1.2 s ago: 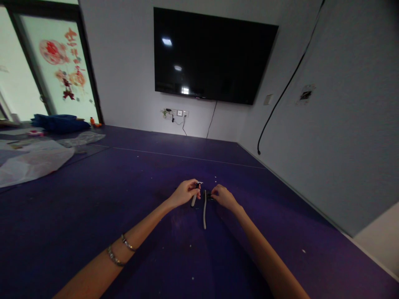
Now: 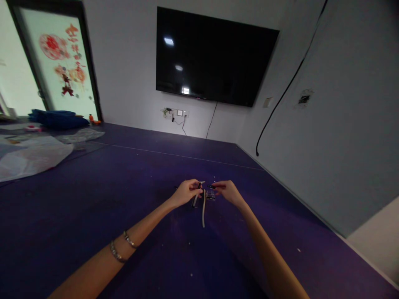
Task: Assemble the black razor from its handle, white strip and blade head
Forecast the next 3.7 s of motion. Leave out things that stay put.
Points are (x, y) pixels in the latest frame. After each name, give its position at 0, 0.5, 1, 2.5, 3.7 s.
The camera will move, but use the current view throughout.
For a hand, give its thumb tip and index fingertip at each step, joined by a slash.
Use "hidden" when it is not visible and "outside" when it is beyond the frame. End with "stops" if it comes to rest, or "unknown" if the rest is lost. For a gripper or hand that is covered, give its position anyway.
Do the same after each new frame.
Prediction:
black razor handle: (197, 196) (203, 201) (203, 203) (202, 203) (201, 195)
razor blade head: (213, 187) (209, 178) (207, 182) (206, 183) (205, 178)
left hand: (204, 191)/(202, 189) (212, 199)/(205, 195) (211, 198)/(206, 198) (211, 198)/(205, 199) (209, 192)/(201, 192)
right hand: (216, 189)/(211, 186) (214, 182)/(211, 177) (212, 185)/(208, 180) (212, 187)/(209, 183) (213, 184)/(210, 176)

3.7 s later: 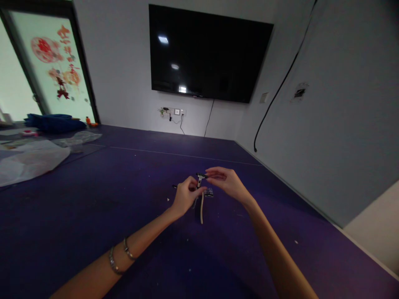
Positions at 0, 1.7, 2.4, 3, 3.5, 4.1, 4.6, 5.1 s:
black razor handle: (198, 192) (195, 198) (192, 200) (196, 199) stops
razor blade head: (201, 175) (197, 189) (196, 189) (196, 188) (196, 188) hidden hidden hidden
black blade cartridge: (175, 187) hidden hidden (176, 187) (177, 186) (209, 182) (212, 185) (211, 191)
left hand: (206, 188)/(197, 189) (186, 168)/(181, 167) (186, 175)/(183, 171) (173, 186)/(176, 187) (173, 186)/(175, 186) (206, 184)/(208, 184) (208, 191)/(209, 182) (207, 197)/(210, 187)
right hand: (208, 180)/(206, 172) (195, 197)/(195, 200) (194, 201)/(195, 202) (211, 192)/(216, 201) (216, 189)/(218, 196) (214, 183)/(211, 183) (217, 185)/(215, 186) (214, 190)/(212, 191)

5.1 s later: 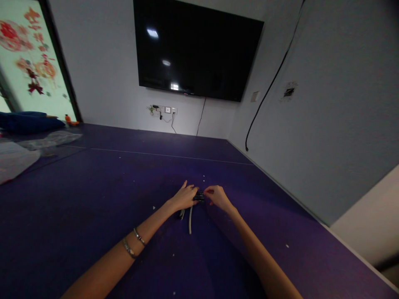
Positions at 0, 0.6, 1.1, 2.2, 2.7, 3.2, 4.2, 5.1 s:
black razor handle: (182, 213) (182, 213) (182, 213) (184, 210) (182, 202) (185, 199) (246, 204) (246, 206)
white strip: (190, 216) (190, 216) (190, 216) (190, 216) (190, 216) (190, 216) (192, 212) (195, 202)
razor blade head: hidden hidden hidden (188, 193) (183, 192) (186, 184) (239, 192) (238, 194)
left hand: (198, 202)/(200, 191) (198, 203)/(200, 193) (198, 202)/(199, 196) (188, 202)/(183, 204) (187, 212)/(183, 212) (187, 206)/(184, 207) (196, 212)/(189, 214) (196, 208)/(193, 211)
right hand: (205, 193)/(203, 194) (204, 195)/(201, 197) (204, 196)/(200, 198) (210, 190)/(208, 191) (205, 196)/(203, 196) (194, 194)/(194, 191) (245, 203)/(244, 205) (232, 196)/(231, 194)

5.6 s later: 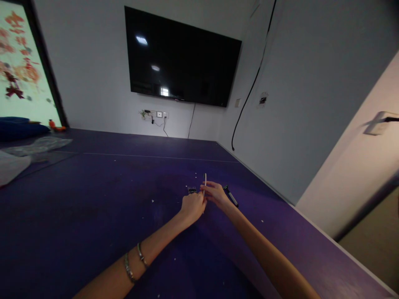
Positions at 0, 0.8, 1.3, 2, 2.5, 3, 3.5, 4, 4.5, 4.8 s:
white strip: (205, 188) (241, 197) (239, 198) (240, 198) (239, 198) stops
clear tray of razor blades: (192, 190) (192, 190) (192, 191) (193, 191) (198, 194) (212, 201) (245, 192) (243, 195) stops
left hand: (205, 198)/(202, 197) (191, 192)/(191, 196) (189, 195)/(188, 189) (191, 195)/(191, 188) (196, 199)/(195, 189) (207, 208)/(207, 191) (200, 208)/(200, 200) (200, 209)/(200, 202) (200, 208)/(201, 202) (198, 205)/(200, 198)
right hand: (202, 186)/(202, 184) (238, 192)/(237, 193) (235, 193)/(236, 194) (234, 189)/(233, 192) (217, 201)/(214, 190) (216, 208)/(211, 196) (249, 197)/(245, 190) (248, 198)/(243, 192) (250, 198)/(243, 191) (243, 190)/(238, 185)

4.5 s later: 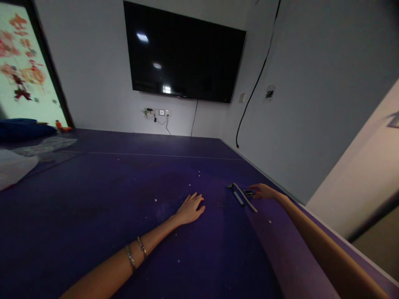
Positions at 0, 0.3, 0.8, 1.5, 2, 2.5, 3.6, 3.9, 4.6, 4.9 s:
black razor handle: (238, 196) (238, 196) (238, 196) (238, 196) (238, 196) (238, 196) (235, 193) (232, 186) (203, 183) (192, 186)
razor blade head: (230, 187) (230, 187) (230, 187) (230, 187) (230, 187) (230, 187) (229, 185) (227, 176) (196, 172) (189, 174)
left hand: (204, 208)/(205, 201) (202, 204)/(204, 197) (164, 191)/(166, 186) (158, 194)/(160, 190) (158, 195)/(159, 190) (158, 195)/(159, 189) (157, 193)/(159, 188) (170, 185)/(172, 185) (205, 178)/(201, 188) (193, 182)/(190, 189)
right hand: (256, 197)/(249, 189) (249, 189)/(244, 183) (214, 195)/(211, 188) (210, 206)/(208, 198) (210, 206)/(208, 198) (213, 204)/(210, 197) (241, 201)/(237, 200) (235, 192)/(232, 193) (207, 189)/(202, 186) (206, 190)/(204, 188)

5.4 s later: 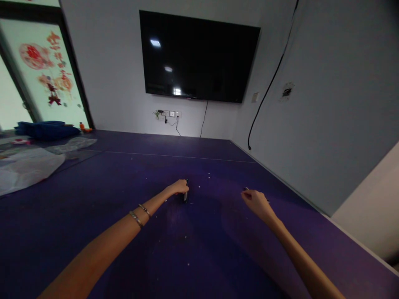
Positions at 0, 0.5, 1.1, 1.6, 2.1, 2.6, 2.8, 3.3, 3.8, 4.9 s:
white strip: (260, 205) (260, 205) (260, 205) (258, 201) (228, 197) (194, 195) stops
right hand: (244, 195)/(240, 197) (249, 198)/(246, 202) (260, 199)/(257, 198) (257, 201)/(260, 206) (227, 196)/(230, 202) (194, 193)/(197, 195) (193, 193)/(197, 194) (215, 186)/(217, 188) (266, 196)/(260, 187) (268, 200)/(259, 193)

